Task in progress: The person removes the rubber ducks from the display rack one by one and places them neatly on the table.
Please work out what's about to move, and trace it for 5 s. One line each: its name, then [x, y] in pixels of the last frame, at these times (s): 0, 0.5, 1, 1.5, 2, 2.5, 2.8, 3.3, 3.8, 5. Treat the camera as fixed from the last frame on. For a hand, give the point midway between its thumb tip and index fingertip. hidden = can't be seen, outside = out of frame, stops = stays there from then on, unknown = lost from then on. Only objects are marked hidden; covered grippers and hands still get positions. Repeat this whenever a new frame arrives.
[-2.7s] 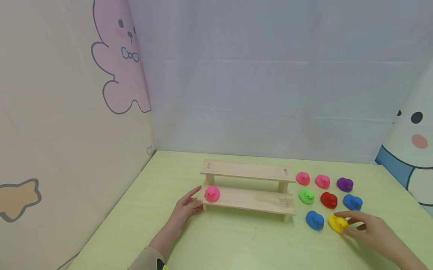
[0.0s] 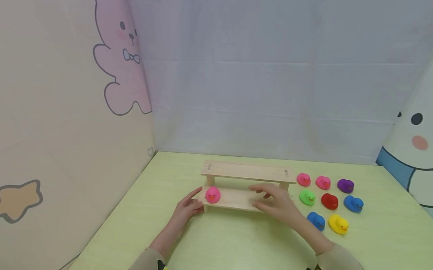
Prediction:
pink rubber duck: [213, 195] [213, 195] [212, 195] [212, 196] [217, 203] [234, 211] [248, 213] [277, 213] [307, 213] [352, 207]
right hand: [251, 196] [224, 193] [210, 194] [207, 195] [215, 202] [232, 211] [246, 212] [277, 213] [308, 213] [354, 208]

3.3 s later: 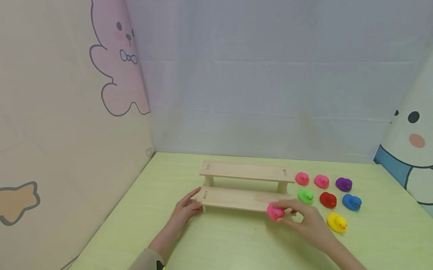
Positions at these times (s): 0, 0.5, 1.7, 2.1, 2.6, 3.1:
pink rubber duck: [275, 212] [306, 212] [351, 205] [358, 207] [364, 215] [364, 225]
right hand: [275, 212] [306, 212] [353, 206] [359, 207] [363, 214] [362, 224]

